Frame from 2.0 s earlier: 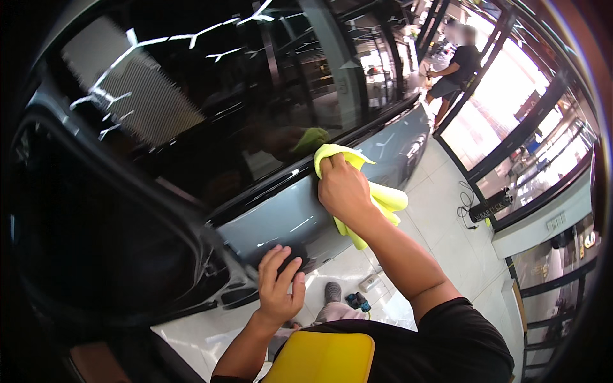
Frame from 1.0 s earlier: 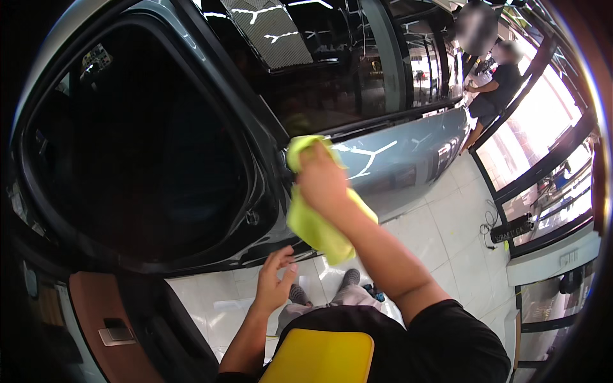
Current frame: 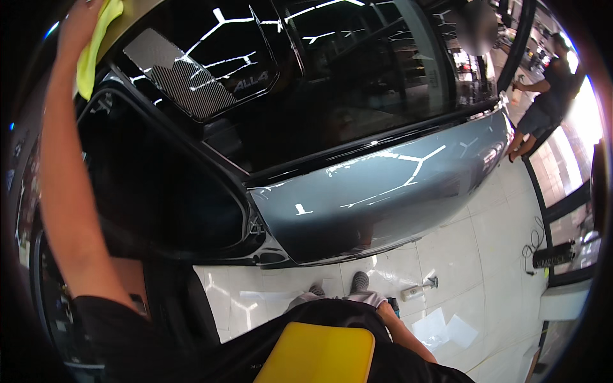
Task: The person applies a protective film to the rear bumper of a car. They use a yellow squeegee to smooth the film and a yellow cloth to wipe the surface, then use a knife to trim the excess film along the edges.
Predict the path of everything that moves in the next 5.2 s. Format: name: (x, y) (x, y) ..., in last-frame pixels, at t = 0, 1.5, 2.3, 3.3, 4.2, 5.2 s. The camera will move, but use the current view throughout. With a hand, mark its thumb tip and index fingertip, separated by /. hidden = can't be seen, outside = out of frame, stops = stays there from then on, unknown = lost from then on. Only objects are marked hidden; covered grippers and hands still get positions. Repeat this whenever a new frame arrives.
slim utility knife: hidden hidden (446, 131) (283, 164) (277, 166) (277, 165)
right hand: (370, 310)/(372, 306) (439, 277)/(438, 274) (459, 149)/(456, 151) (309, 164)/(292, 159) (301, 164)/(295, 159) (300, 161)/(294, 157)

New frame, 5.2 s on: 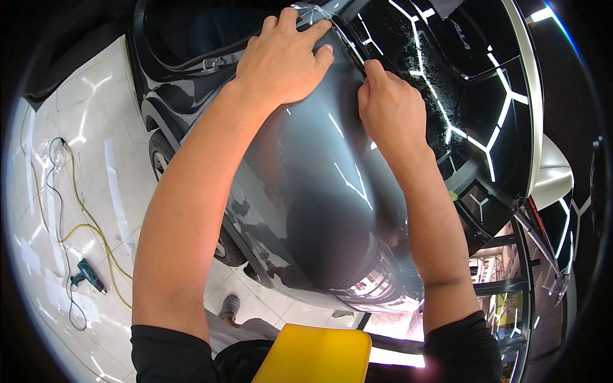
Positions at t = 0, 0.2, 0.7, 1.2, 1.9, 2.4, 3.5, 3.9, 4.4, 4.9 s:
slim utility knife: (357, 56) (362, 61) (377, 87) (394, 117) (410, 160) (424, 192) (432, 229) (431, 230) (427, 203) (351, 39)
left hand: (322, 49)/(322, 23) (325, 48)/(322, 19) (320, 42)/(309, 11) (286, 29)/(263, 2) (173, 278)/(165, 270) (172, 284)/(163, 277) (199, 314)/(190, 309) (210, 326)/(203, 322) (220, 331)/(215, 329) (202, 338)/(196, 335)
right hand: (368, 83)/(370, 76) (371, 87)/(375, 81) (384, 114)/(390, 108) (397, 144)/(401, 132) (412, 184)/(418, 172) (422, 215)/(428, 202) (428, 245)/(434, 239) (427, 245)/(433, 237) (423, 220)/(432, 208) (363, 72)/(364, 64)

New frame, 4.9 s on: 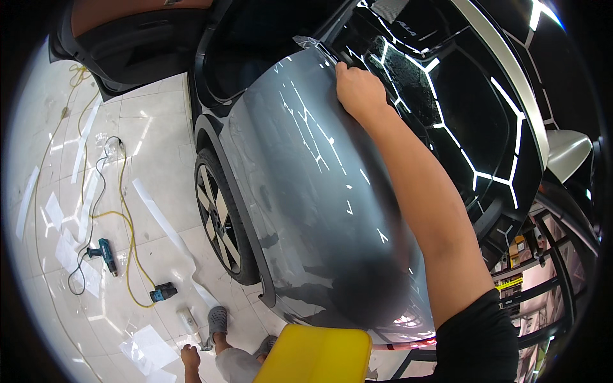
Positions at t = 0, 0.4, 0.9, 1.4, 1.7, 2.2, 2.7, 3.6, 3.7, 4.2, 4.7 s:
slim utility knife: (332, 58) (327, 58) (330, 61) (331, 60) (331, 61) (340, 71) (359, 91) (387, 128) (390, 134) (406, 159) (420, 185)
left hand: (194, 348)/(189, 344) (202, 347)/(199, 345) (199, 346)/(196, 345) (200, 345)/(197, 344) (200, 346)/(196, 344) (200, 346)/(198, 345) (203, 347)/(200, 346) (204, 352)/(201, 348) (204, 352)/(201, 348) (208, 353)/(204, 350) (212, 357)/(208, 354)
right hand: (344, 79)/(347, 76) (341, 74)/(344, 73) (343, 77)/(346, 75) (346, 77)/(347, 76) (345, 76)/(347, 76) (357, 88)/(357, 85) (372, 111)/(374, 107) (395, 150)/(400, 146) (398, 156)/(404, 152) (413, 181)/(418, 177) (424, 205)/(428, 200)

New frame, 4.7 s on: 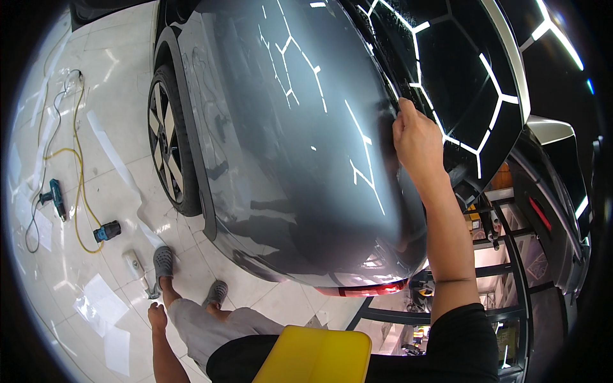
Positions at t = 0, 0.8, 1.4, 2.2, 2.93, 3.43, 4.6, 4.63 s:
slim utility knife: (395, 94) (412, 141) (420, 171) (427, 197) (427, 208) (422, 207) (431, 218) (432, 218)
left hand: (160, 306)/(156, 303) (167, 309)/(164, 307) (169, 310)/(169, 312) (175, 314)/(170, 310) (178, 315)/(174, 314) (183, 325)/(180, 325) (200, 339)/(198, 338) (200, 339)/(198, 338)
right hand: (398, 117)/(403, 111) (413, 164)/(418, 150) (420, 192)/(425, 178) (428, 217)/(431, 204) (424, 231)/(430, 216) (420, 230)/(425, 215) (429, 233)/(433, 229) (429, 233)/(433, 229)

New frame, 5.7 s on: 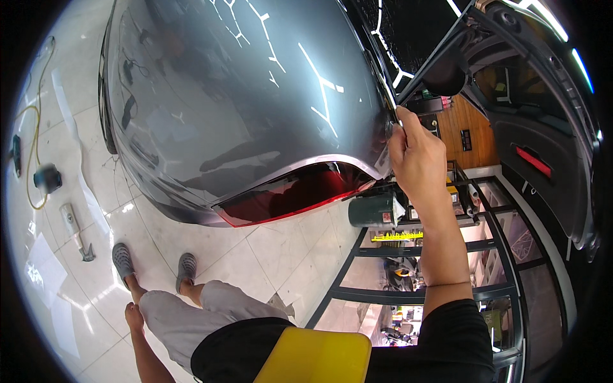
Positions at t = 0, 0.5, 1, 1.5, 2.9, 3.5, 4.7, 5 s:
slim utility knife: (394, 103) (400, 120) (391, 126) (392, 133) (401, 155) (407, 160) (410, 149) (395, 121)
left hand: (134, 305)/(136, 308) (135, 304)/(136, 302) (136, 302)/(139, 305) (135, 306)/(138, 308) (137, 305)/(136, 302) (136, 302)/(136, 301) (275, 219)/(283, 188) (367, 177)/(389, 141)
right hand: (397, 131)/(399, 111) (402, 147)/(405, 127) (393, 158)/(398, 133) (393, 164)/(401, 140) (407, 178)/(411, 156) (414, 183)/(417, 160) (409, 162)/(396, 161) (394, 121)/(385, 123)

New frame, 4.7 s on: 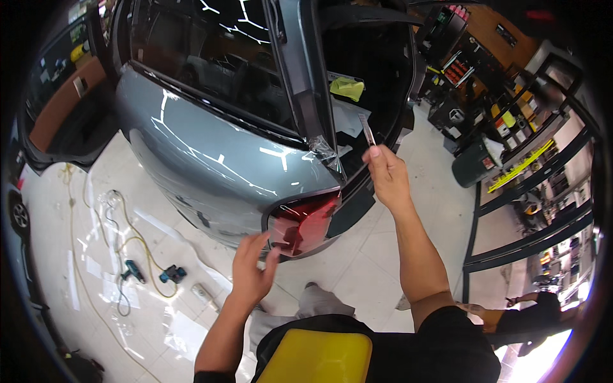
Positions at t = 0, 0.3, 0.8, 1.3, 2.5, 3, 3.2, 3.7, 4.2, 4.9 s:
slim utility knife: (370, 138) (325, 136) (313, 115) (306, 125) (311, 125) (338, 118) (345, 135) (339, 144) (340, 145) (326, 122)
left hand: (275, 253)/(268, 235) (320, 200)/(311, 168) (311, 168)/(312, 146) (304, 172)/(308, 155) (302, 161)/(306, 147) (311, 174)/(316, 152) (318, 177)/(321, 154) (323, 180)/(325, 155) (323, 180)/(325, 156) (316, 179)/(322, 155)
right hand: (373, 151)/(367, 155) (316, 141)/(320, 143) (308, 130)/(313, 138) (300, 134)/(301, 143) (303, 135)/(305, 145) (346, 129)/(340, 123) (362, 143)/(353, 131) (371, 155)/(354, 138) (373, 155)/(354, 139) (324, 134)/(319, 132)

